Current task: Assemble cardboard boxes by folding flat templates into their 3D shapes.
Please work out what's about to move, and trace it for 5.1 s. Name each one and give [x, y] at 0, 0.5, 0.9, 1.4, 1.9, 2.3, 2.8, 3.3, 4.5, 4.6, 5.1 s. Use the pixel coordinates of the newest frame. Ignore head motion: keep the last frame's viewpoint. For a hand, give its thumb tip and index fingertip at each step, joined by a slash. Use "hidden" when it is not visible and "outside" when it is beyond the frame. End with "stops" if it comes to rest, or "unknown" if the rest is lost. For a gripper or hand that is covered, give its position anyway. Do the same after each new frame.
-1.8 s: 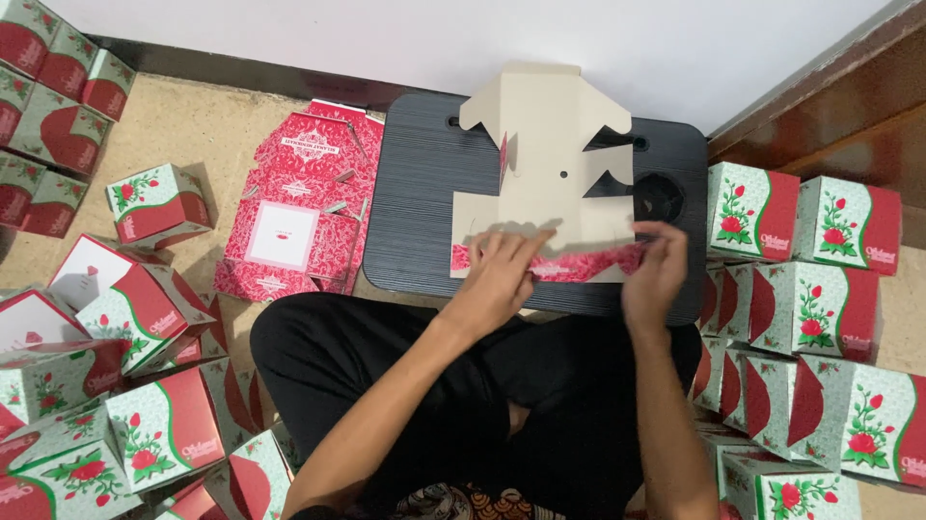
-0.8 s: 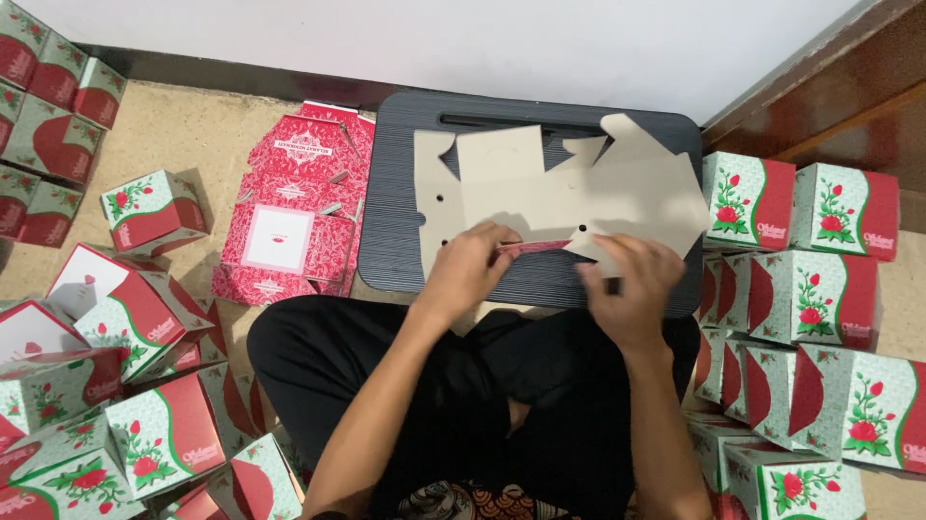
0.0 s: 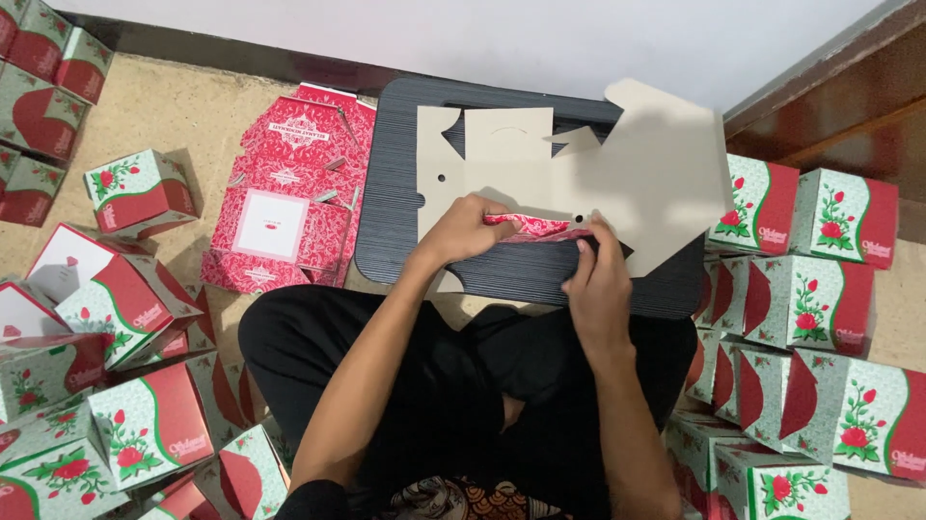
red patterned cardboard box template: [564, 188] [545, 186] [528, 178] [532, 177] [506, 178] [505, 177] [504, 181] [539, 196] [527, 181] stops
left hand: [514, 229]/[520, 235] [511, 233]/[518, 234] [525, 221]/[525, 208] [415, 275]/[426, 267] [442, 233]/[439, 234] [448, 230]/[446, 243] [481, 259]/[481, 258] [423, 263]/[426, 222] [555, 261]/[564, 251] [544, 253]/[547, 233] [496, 273]/[502, 248]
right hand: [581, 243]/[586, 223] [547, 228]/[548, 202] [547, 235]/[515, 198] [552, 229]/[525, 212] [519, 250]/[488, 223] [515, 253]/[488, 224] [503, 256]/[500, 242] [584, 215]/[558, 205] [517, 281]/[530, 268] [526, 297]/[533, 257] [546, 285]/[543, 260]

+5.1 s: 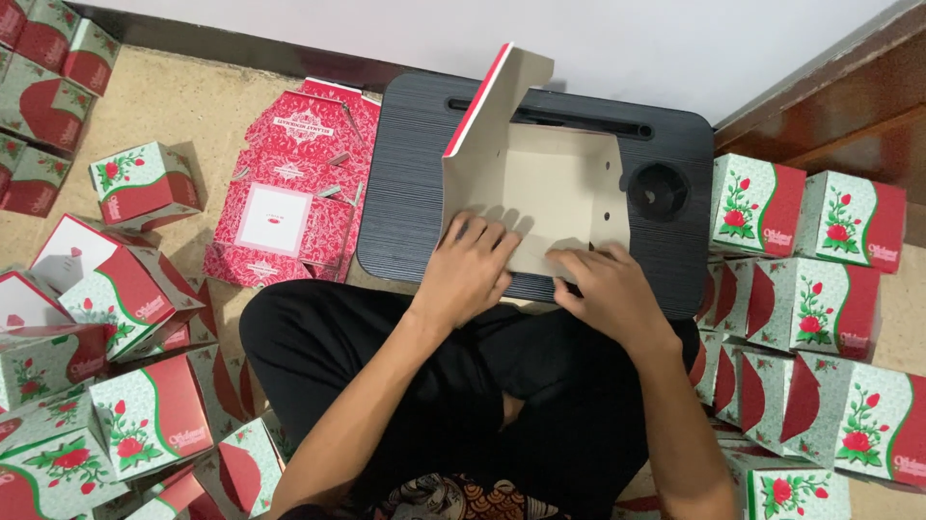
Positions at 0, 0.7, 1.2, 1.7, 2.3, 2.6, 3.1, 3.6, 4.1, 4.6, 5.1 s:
red patterned cardboard box template: [532, 181] [522, 176] [518, 171] [523, 171] [521, 165] [555, 163] [559, 162] [557, 160] [552, 159] [560, 158] [553, 154]
left hand: [503, 269]/[510, 245] [522, 255]/[511, 244] [523, 241]/[516, 233] [520, 236]/[531, 226] [506, 239]/[533, 216] [534, 224]/[539, 224] [529, 238]/[543, 220] [526, 239]/[542, 219] stops
right hand: [552, 282]/[551, 257] [595, 275]/[579, 269] [580, 259]/[580, 255] [564, 238]/[549, 228] [568, 240]/[549, 220] [575, 233]/[577, 225] [572, 229]/[564, 229] [579, 219]/[573, 211] [570, 227]/[562, 224] [575, 220]/[567, 217] [570, 218]/[567, 215]

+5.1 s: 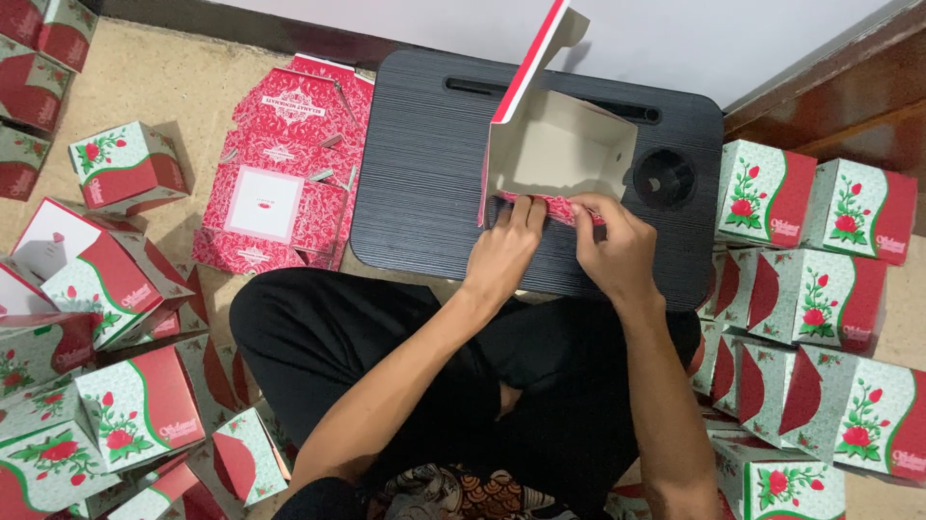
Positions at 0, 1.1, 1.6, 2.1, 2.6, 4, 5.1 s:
red patterned cardboard box template: [554, 137] [558, 145] [553, 147] [557, 149] [537, 153] [517, 178] [521, 173]
left hand: [524, 224]/[537, 202] [529, 222]/[541, 206] [530, 226]/[541, 213] [542, 275]/[552, 255] [482, 236]/[485, 219] [480, 241]/[482, 233] [448, 167]/[439, 161]
right hand: [571, 206]/[568, 203] [572, 207]/[562, 191] [565, 213]/[555, 207] [566, 219]/[552, 210] [548, 234]/[533, 225] [501, 260]/[484, 235] [595, 165]/[620, 130]

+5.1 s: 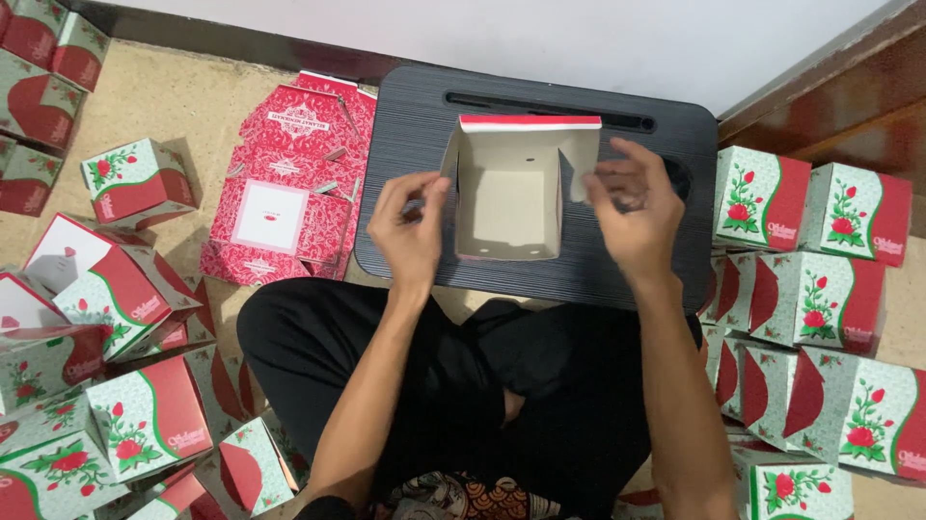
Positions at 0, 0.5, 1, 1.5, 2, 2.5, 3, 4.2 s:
red patterned cardboard box template: [518, 185] [514, 197] [509, 203] [523, 201] [516, 204] [511, 217] [511, 215] [518, 205]
left hand: [447, 180]/[438, 174] [460, 221]/[461, 188] [444, 224]/[456, 197] [453, 228]/[452, 194] [469, 250]/[462, 194] [480, 264]/[467, 215] [485, 258]/[476, 220] [484, 232]/[469, 183]
right hand: [589, 176]/[612, 142] [563, 222]/[564, 189] [559, 232]/[557, 197] [582, 225]/[574, 199] [570, 235]/[566, 206] [545, 270]/[549, 235] [546, 265]/[537, 247] [555, 244]/[576, 201]

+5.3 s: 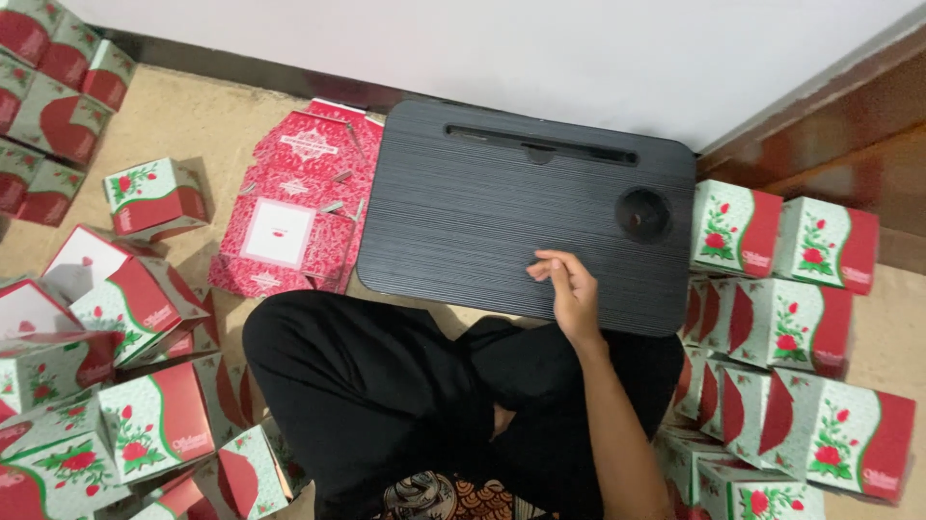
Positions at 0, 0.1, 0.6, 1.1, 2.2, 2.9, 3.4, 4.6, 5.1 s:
red patterned cardboard box template: [289, 204] [289, 204] [289, 204] [289, 204] [314, 209] [313, 205] [306, 165] [368, 85] [421, 110]
right hand: [554, 260]/[537, 254] [555, 259]/[537, 255] [558, 253]/[541, 252] [500, 316]/[503, 271] [494, 312]/[487, 275] [495, 310]/[488, 274] [494, 304]/[489, 267] [493, 288]/[492, 248] [489, 291]/[487, 250]

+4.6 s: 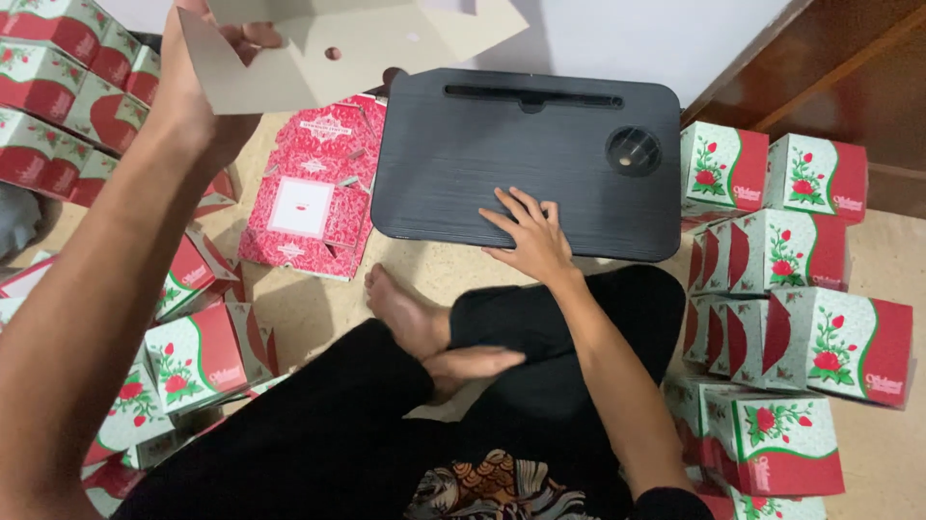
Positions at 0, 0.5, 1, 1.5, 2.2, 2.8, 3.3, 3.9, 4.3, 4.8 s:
red patterned cardboard box template: [347, 36] [386, 51] [464, 163] [514, 239] [513, 244] [527, 233] [523, 247] [517, 245] [522, 243] [520, 233]
left hand: [266, 27]/[255, 15] [309, 113]/[282, 127] [396, 250]/[392, 227] [452, 305]/[460, 294] [392, 287]/[401, 281] [507, 245]/[516, 238] [515, 172]/[521, 137] [528, 173]/[518, 142] [502, 156]/[485, 127] [514, 176]/[521, 167]
right hand: [484, 248]/[480, 208] [480, 250]/[476, 210] [483, 238]/[479, 233] [603, 217]/[563, 213] [579, 272]/[604, 233] [531, 168]/[550, 127] [525, 171]/[539, 147] [561, 167]/[559, 143] [575, 185]/[595, 183] [530, 186]/[536, 169]

